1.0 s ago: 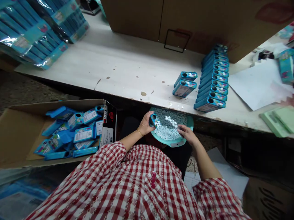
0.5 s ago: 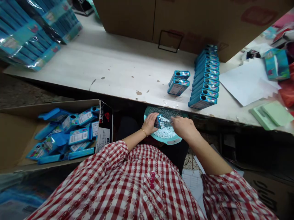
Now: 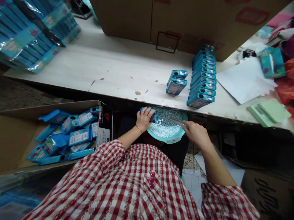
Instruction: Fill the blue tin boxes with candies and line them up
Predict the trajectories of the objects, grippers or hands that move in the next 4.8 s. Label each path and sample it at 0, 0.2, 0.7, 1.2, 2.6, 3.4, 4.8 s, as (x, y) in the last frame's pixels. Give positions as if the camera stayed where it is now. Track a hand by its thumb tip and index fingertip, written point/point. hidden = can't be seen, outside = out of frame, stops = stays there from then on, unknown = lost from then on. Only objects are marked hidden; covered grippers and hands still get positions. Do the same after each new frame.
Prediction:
narrow metal scoop: (178, 123) (173, 117) (167, 89) (171, 104) (162, 120) (170, 120) (169, 116)
blue tin box: (150, 115) (152, 114) (173, 91) stops
blue tin box: hidden hidden hidden hidden (141, 131) (157, 119) (149, 114)
left hand: (150, 121)/(154, 110) (152, 120)/(151, 107) (146, 105)/(138, 94) unknown
right hand: (183, 126)/(182, 123) (174, 124)/(176, 121) (175, 96)/(174, 88) (175, 110)/(174, 100) (160, 121)/(159, 118) (176, 124)/(173, 120) (173, 123)/(171, 120)

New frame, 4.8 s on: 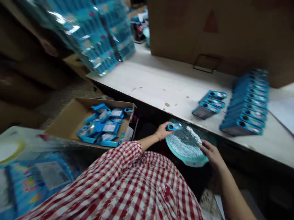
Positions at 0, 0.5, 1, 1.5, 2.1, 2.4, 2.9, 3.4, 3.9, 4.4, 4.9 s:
narrow metal scoop: (195, 136) (195, 143) (197, 147) (185, 138) (194, 140) (197, 140) (183, 139) (194, 138) (192, 139) (207, 138) (194, 128)
blue tin box: (174, 127) (182, 136) (175, 129) (169, 124) (181, 134) (180, 132) (169, 126) (175, 129) (181, 135) (181, 134) (187, 130)
left hand: (175, 133)/(174, 126) (181, 140)/(184, 134) (176, 133)/(175, 127) (172, 130)/(169, 123) (181, 138)/(183, 132) (180, 136)/(181, 130) (171, 130)/(170, 124) (175, 133)/(176, 127) (180, 138)/(182, 132) (182, 139)/(181, 131) (194, 135)/(194, 126)
right hand: (199, 145)/(197, 141) (199, 145)/(197, 143) (202, 152)/(201, 148) (189, 143)/(188, 141) (198, 143)/(196, 141) (205, 146)/(203, 143) (180, 141)/(180, 139) (199, 146)/(196, 140) (196, 143)/(195, 141) (213, 148)/(212, 142) (200, 136)/(201, 126)

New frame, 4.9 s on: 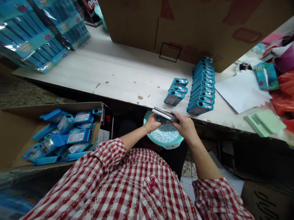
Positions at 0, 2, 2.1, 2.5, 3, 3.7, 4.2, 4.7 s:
narrow metal scoop: (165, 115) hidden hidden (168, 130) (162, 125) (169, 125) (172, 129) (162, 126)
blue tin box: (162, 118) (173, 103) stops
blue tin box: hidden (118, 121) (130, 126) (138, 126) (140, 124) (161, 124) (153, 119) (147, 117)
left hand: (167, 121)/(166, 113) (108, 114)/(110, 115) (126, 121)/(124, 119) (139, 122)/(136, 119) (141, 123)/(139, 118) (160, 127)/(162, 121) (154, 123)/(152, 117) (148, 121)/(145, 115)
right hand: (171, 121)/(171, 112) (166, 130)/(165, 130) (168, 132)/(167, 130) (171, 132)/(169, 131) (164, 130)/(162, 130) (172, 127)/(171, 124) (177, 133)/(176, 131) (165, 130)/(164, 128)

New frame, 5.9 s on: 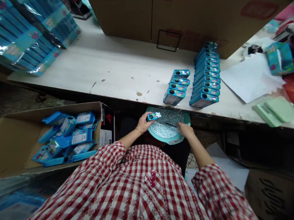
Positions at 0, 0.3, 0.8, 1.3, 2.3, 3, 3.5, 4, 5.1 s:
narrow metal scoop: (172, 125) (163, 123) (170, 119) (168, 121) (167, 123) (168, 122) (163, 125) (167, 122) (179, 122)
blue tin box: (154, 117) (149, 115) (155, 116) (160, 120) (149, 114) (159, 120) (151, 117) (150, 116) (161, 119)
left hand: (154, 121)/(153, 114) (151, 119)/(148, 113) (155, 120)/(154, 114) (159, 123)/(159, 117) (151, 118)/(149, 112) (158, 123)/(159, 117) (152, 121)/(150, 115) (152, 119)/(150, 113) (162, 123)/(160, 116)
right hand: (176, 128)/(175, 125) (161, 125)/(160, 122) (176, 126)/(174, 123) (172, 124)/(172, 123) (172, 128)/(170, 125) (173, 125)/(172, 124) (164, 127)/(163, 124) (172, 128)/(170, 125) (185, 128)/(182, 123)

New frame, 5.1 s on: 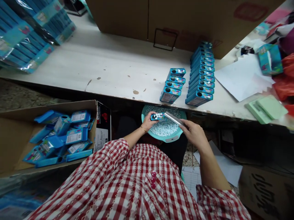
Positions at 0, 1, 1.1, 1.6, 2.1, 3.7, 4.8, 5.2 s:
narrow metal scoop: (175, 120) (176, 122) (176, 121) (182, 120) (169, 67) (180, 122) (178, 114) (173, 119)
blue tin box: (173, 86) (173, 86) (173, 86) (173, 86) (173, 85) (177, 69) stops
blue tin box: (170, 95) (170, 95) (170, 95) (170, 95) (172, 91) (177, 74) stops
blue tin box: (157, 117) (153, 115) (153, 114) (170, 102) (172, 98) (175, 83) stops
blue tin box: hidden hidden hidden hidden hidden (71, 140) (136, 151) (130, 133)
blue tin box: (176, 79) (176, 79) (176, 79) (176, 79) (174, 80) (179, 64) stops
blue tin box: (177, 72) (177, 72) (177, 72) (177, 72) (173, 75) (180, 59) stops
left hand: (158, 121)/(156, 114) (147, 118)/(154, 112) (148, 118)/(153, 111) (166, 103)/(170, 94) (173, 104)/(169, 89) (78, 130)/(76, 128) (132, 164)/(142, 145) (131, 131)/(133, 127)
right hand: (180, 126)/(178, 120) (182, 128)/(181, 123) (181, 128)/(180, 123) (187, 128)/(185, 122) (174, 75)/(172, 69) (173, 130)/(174, 123) (180, 122)/(182, 120) unknown

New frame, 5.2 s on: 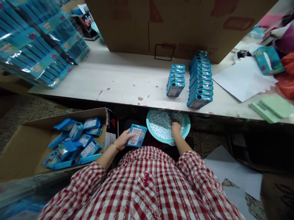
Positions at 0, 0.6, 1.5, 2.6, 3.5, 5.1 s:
narrow metal scoop: (177, 122) (170, 128) (173, 120) (167, 128) (170, 121) (166, 120)
blue tin box: (136, 136) (145, 125) (159, 119) (153, 116) (162, 121) (160, 121)
left hand: (137, 134)/(139, 131) (146, 122)/(145, 121) (158, 123)/(159, 117) (154, 121)/(152, 115) (158, 125)/(161, 119) (157, 125)/(159, 119)

